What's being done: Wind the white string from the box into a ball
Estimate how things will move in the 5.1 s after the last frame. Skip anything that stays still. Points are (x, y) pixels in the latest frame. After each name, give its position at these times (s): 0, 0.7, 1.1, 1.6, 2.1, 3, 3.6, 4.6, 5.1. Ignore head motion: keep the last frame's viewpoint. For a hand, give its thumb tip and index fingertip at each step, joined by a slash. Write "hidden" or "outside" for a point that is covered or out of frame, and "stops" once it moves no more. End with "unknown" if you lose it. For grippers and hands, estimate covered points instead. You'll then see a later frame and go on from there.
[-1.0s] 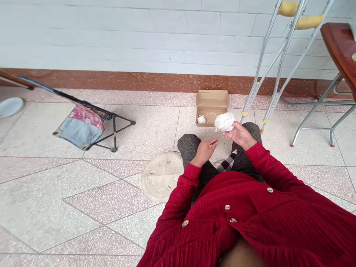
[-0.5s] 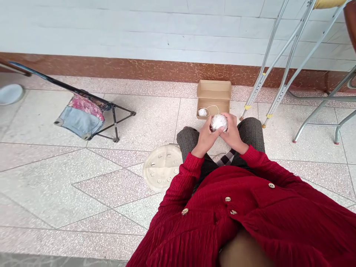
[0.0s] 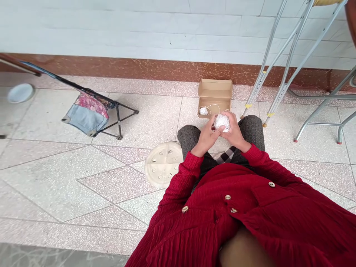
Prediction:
large white ball of string: (222, 122) (228, 131) (229, 128) (225, 105) (225, 99) (221, 104) (216, 108) hidden hidden
loose end of white string: hidden hidden (212, 123) (211, 126) (214, 115) (214, 113) (203, 108) (212, 120) (214, 124)
left hand: (224, 125)/(220, 115) (223, 124)/(223, 118) (215, 120)/(214, 125) (212, 125)/(213, 134) (216, 116)/(218, 122) (219, 111)/(221, 113) (201, 98)/(203, 98) (213, 119)/(218, 118) (208, 114)/(220, 123)
right hand: (214, 130)/(220, 114) (229, 145)/(221, 122) (228, 138)/(222, 113) (221, 111)/(224, 101) (222, 100)/(226, 98) (220, 101)/(212, 100) (212, 121)/(210, 128) (215, 109)/(217, 115) (219, 111)/(221, 115)

